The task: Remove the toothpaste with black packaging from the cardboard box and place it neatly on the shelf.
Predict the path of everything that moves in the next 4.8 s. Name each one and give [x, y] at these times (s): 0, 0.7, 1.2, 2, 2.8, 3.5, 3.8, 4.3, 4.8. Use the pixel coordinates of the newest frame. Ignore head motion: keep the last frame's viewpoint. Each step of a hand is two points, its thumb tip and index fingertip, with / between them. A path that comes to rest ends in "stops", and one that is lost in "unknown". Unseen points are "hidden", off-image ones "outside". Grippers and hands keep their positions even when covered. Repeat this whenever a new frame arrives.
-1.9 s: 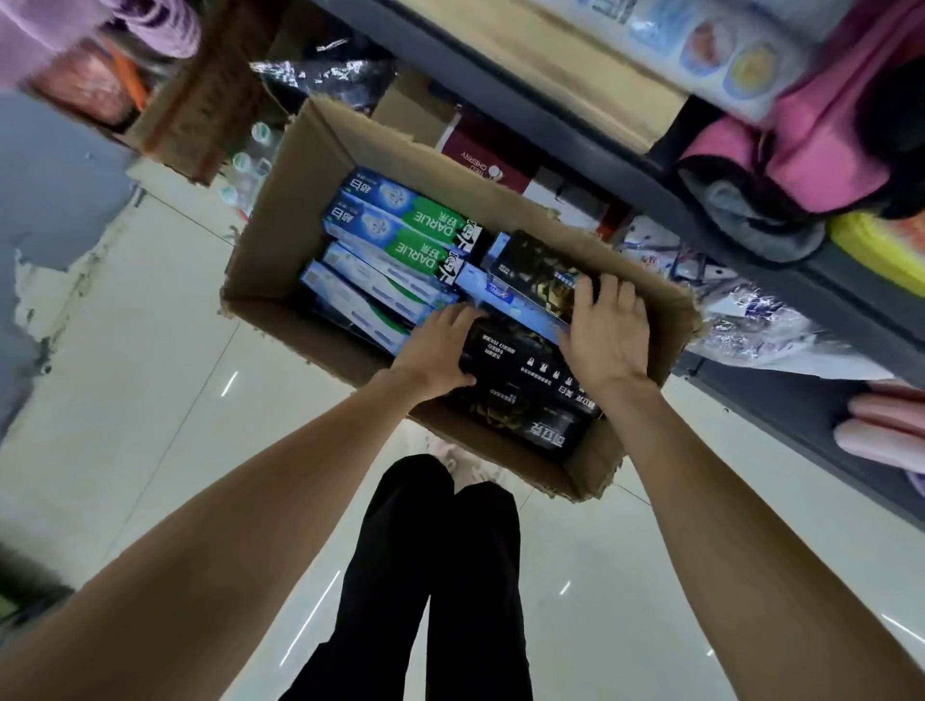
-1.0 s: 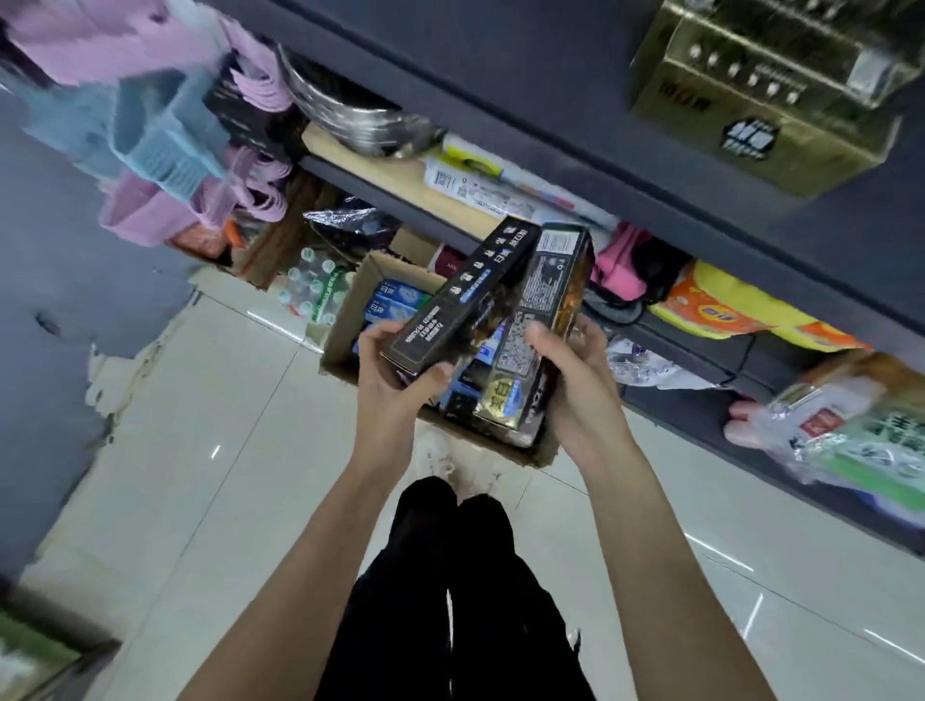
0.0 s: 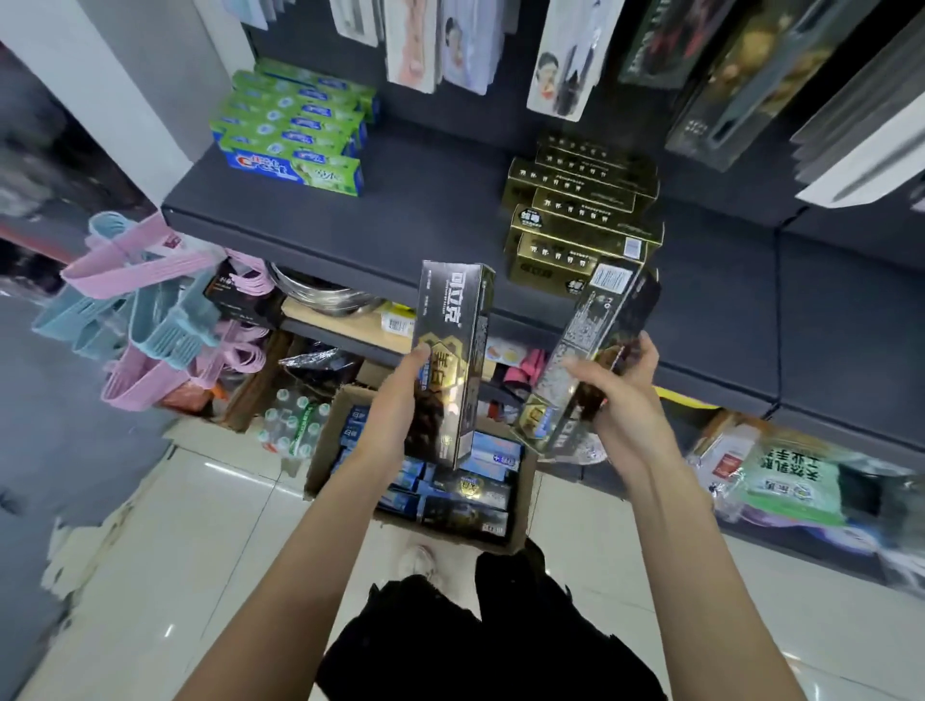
black toothpaste box: [590, 354] [667, 330] [639, 206] [621, 155] stops
black toothpaste box: [449, 361] [488, 360] [471, 368] [507, 329] [593, 182] hidden hidden hidden hidden
black toothpaste box: [465, 519] [465, 519] [465, 519] [465, 519] [465, 519] [465, 519] [465, 519] [472, 516] [412, 465]
left hand: [434, 337]/[439, 364] [488, 335]/[492, 354] [468, 348]/[489, 366] [511, 308]/[527, 318] [556, 306]/[553, 256] [349, 500]/[353, 486] [382, 493]/[385, 479] [452, 527]/[451, 492] [396, 482]/[387, 452]
right hand: [561, 360]/[610, 325] [661, 307]/[675, 253] [662, 237]/[700, 222] [570, 341]/[575, 290] [643, 224]/[641, 174] [479, 446]/[472, 445] [478, 490]/[475, 472] [474, 497]/[483, 465] [474, 503]/[479, 469]

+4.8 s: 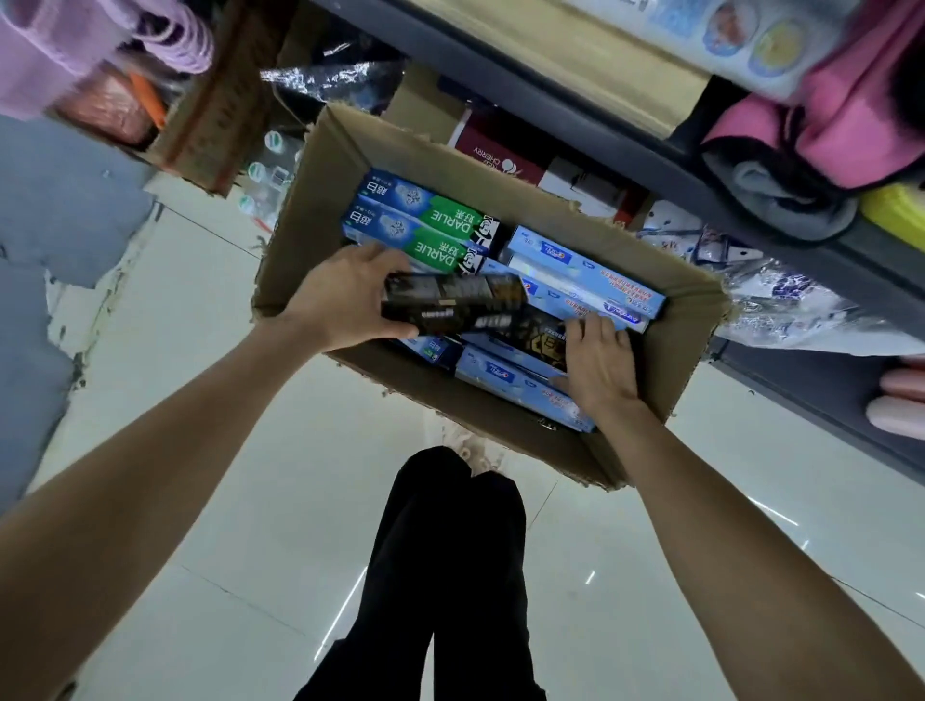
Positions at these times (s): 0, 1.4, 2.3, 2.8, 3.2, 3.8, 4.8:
black toothpaste box: [538, 340] [891, 384] hidden hidden hidden hidden hidden
black toothpaste box: [452, 301] [611, 181] hidden hidden hidden hidden hidden
left hand: [418, 326]/[410, 265] [677, 401]/[527, 136] unknown

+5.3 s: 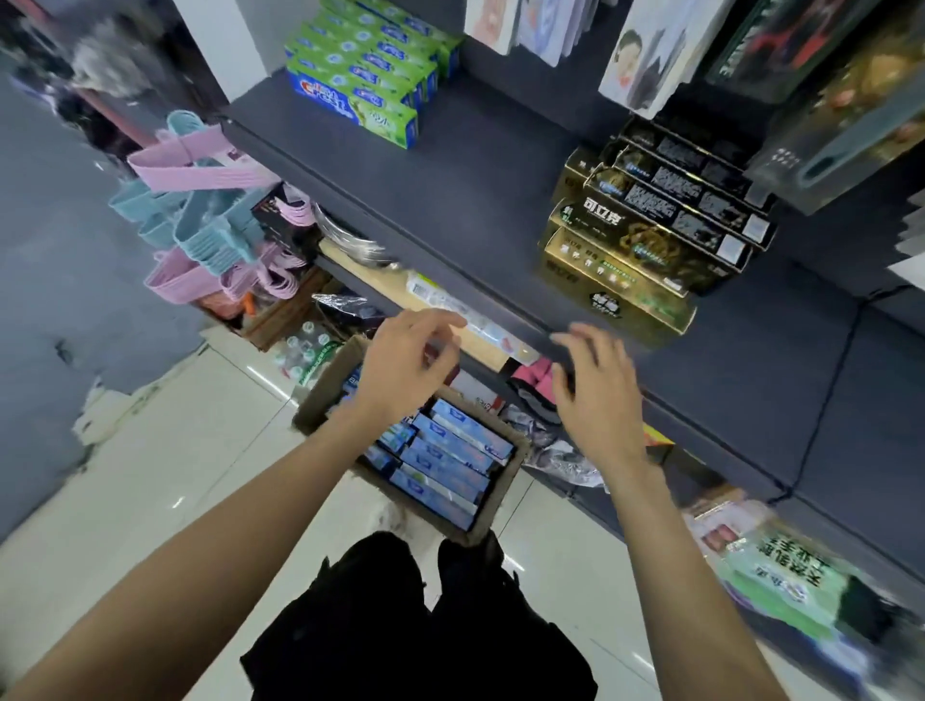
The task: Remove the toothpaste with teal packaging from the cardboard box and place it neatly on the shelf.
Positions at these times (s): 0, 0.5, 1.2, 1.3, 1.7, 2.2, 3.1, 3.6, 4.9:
green and blue Darlie toothpaste box: [383, 378] [383, 378] [383, 378] [379, 376] [377, 381] [404, 397] [324, 331] [364, 222] [453, 75]
green and blue Darlie toothpaste box: [363, 392] [363, 392] [376, 401] [373, 412] [366, 422] [334, 405] [295, 313] [261, 185] [317, 187]
left hand: [455, 337]/[462, 325] [327, 430]/[336, 414] [371, 418]/[376, 386] [364, 417]/[373, 392] [362, 417]/[378, 402] [346, 410]/[327, 408] [287, 389]/[294, 328] [267, 229]/[258, 195] [341, 222]/[313, 184]
right hand: [559, 363]/[556, 334] [427, 452]/[427, 432] [391, 401]/[406, 378] [391, 399]/[410, 376] [393, 411]/[404, 390] [404, 422]/[416, 415] [370, 284]/[409, 208] [418, 251]/[443, 246] [379, 180]/[393, 169]

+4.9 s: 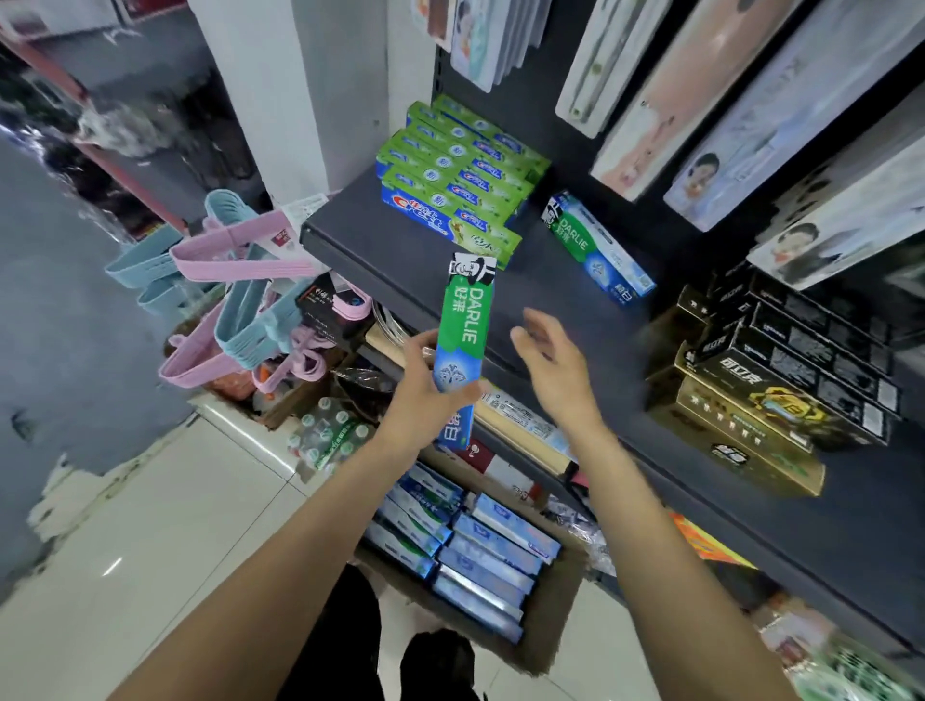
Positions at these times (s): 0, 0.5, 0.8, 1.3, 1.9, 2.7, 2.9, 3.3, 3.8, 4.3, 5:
green and blue Darlie toothpaste box: [462, 347] [598, 286] [593, 250] [611, 249] stops
green and blue Darlie toothpaste box: [434, 484] [434, 484] [434, 484] [434, 484] [434, 484] [430, 491] [473, 509] [504, 503] [474, 476] [493, 469] [625, 313]
green and blue Darlie toothpaste box: [415, 509] [415, 509] [415, 509] [415, 509] [415, 509] [415, 533] [429, 524] [419, 510] [419, 470] [446, 424] [404, 345]
left hand: [485, 384]/[450, 337] [497, 360]/[495, 321] [482, 363]/[494, 317] [390, 439]/[393, 427] [397, 521]/[411, 492] [401, 543]/[418, 518] [419, 536]/[413, 518] [409, 499]/[414, 502] [457, 470]/[444, 457] [480, 482]/[453, 417] [426, 348]/[414, 336]
right hand: [516, 331]/[522, 312] [604, 310]/[620, 274] [619, 272]/[618, 236] [483, 492]/[473, 482] [457, 518]/[460, 491] [443, 502]/[456, 488] [490, 516]/[493, 520] [516, 506]/[510, 516] [452, 518]/[497, 480] [515, 465]/[547, 424] [645, 318]/[672, 318]

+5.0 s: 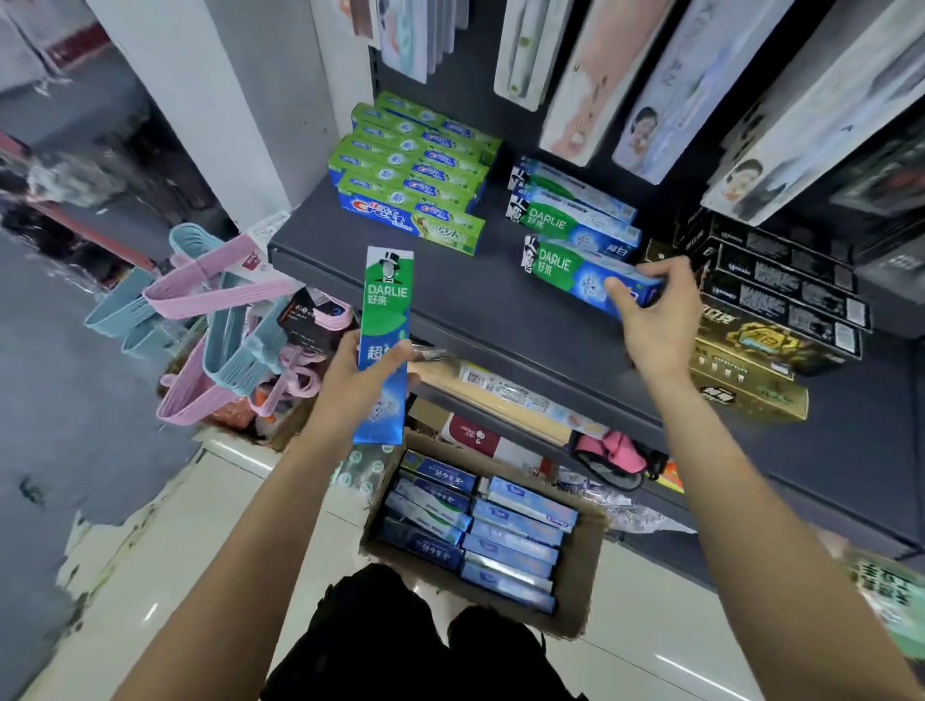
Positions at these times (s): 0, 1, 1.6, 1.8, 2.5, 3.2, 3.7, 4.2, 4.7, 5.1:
green and blue Darlie toothpaste box: [590, 276] [562, 223] stops
green and blue Darlie toothpaste box: [384, 344] [575, 259] [559, 244] stops
green and blue Darlie toothpaste box: [431, 502] [431, 502] [431, 502] [431, 502] [431, 502] [470, 507] [521, 596] [532, 465] [550, 273] [557, 264]
green and blue Darlie toothpaste box: [423, 519] [423, 519] [423, 519] [423, 519] [423, 519] [442, 517] [505, 621] [373, 499] [389, 363] [441, 344]
left hand: [406, 344]/[393, 334] [499, 344]/[485, 309] [473, 347]/[477, 328] [445, 435]/[443, 428] [370, 521]/[362, 496] [472, 520]/[442, 495] [529, 600]/[539, 583] [406, 470]/[401, 457] [398, 352]/[384, 341] [477, 332]/[430, 326]
right hand: [612, 278]/[639, 273] [580, 281]/[604, 262] [545, 332]/[538, 312] [516, 490]/[506, 480] [435, 524]/[431, 491] [445, 552]/[475, 492] [563, 542]/[529, 496] [572, 518]/[587, 456] [576, 286]/[613, 266] [528, 290]/[542, 268]

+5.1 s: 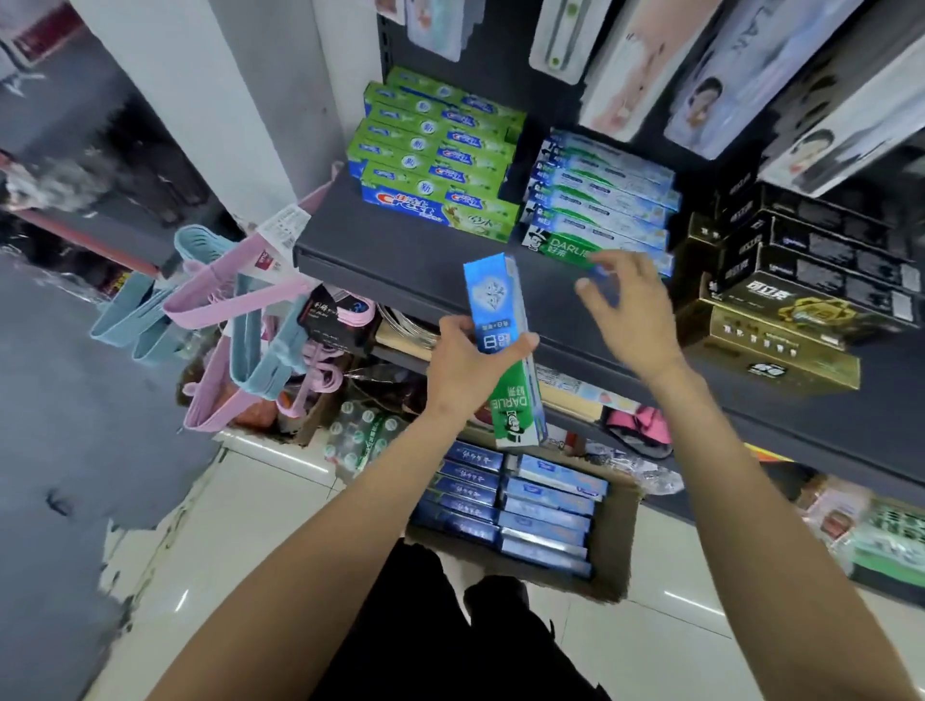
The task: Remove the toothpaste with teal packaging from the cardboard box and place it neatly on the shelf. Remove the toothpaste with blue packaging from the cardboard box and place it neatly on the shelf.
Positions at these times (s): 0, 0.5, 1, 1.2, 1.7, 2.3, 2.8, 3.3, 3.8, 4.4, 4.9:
green and blue Darlie toothpaste box: [504, 350] [557, 391] [596, 271] [594, 274] [609, 285] stops
light blue Crest toothpaste box: [561, 476] [561, 476] [561, 476] [561, 476] [561, 476] [561, 476] [554, 474] [652, 556] [730, 598] [526, 408] [411, 347]
light blue Crest toothpaste box: [549, 497] [549, 497] [549, 497] [549, 497] [549, 497] [549, 497] [540, 497] [548, 547] [548, 598] [401, 499] [290, 384]
left hand: [536, 332]/[481, 326] [583, 366]/[586, 387] [511, 317]/[506, 284] [505, 343]/[498, 294] [526, 512]/[526, 495] [519, 512]/[507, 484] [524, 504]/[519, 484] [507, 522]/[513, 512] [494, 556]/[505, 524] [463, 480]/[447, 424] [340, 367]/[331, 320]
right hand: [581, 282]/[593, 257] [608, 402]/[605, 326] [654, 296]/[671, 265] [664, 299]/[649, 275] [646, 553]/[629, 542] [566, 501]/[562, 473] [568, 497]/[562, 469] [645, 546]/[629, 537] [736, 595]/[677, 577] [495, 434]/[525, 381] [457, 345]/[483, 312]

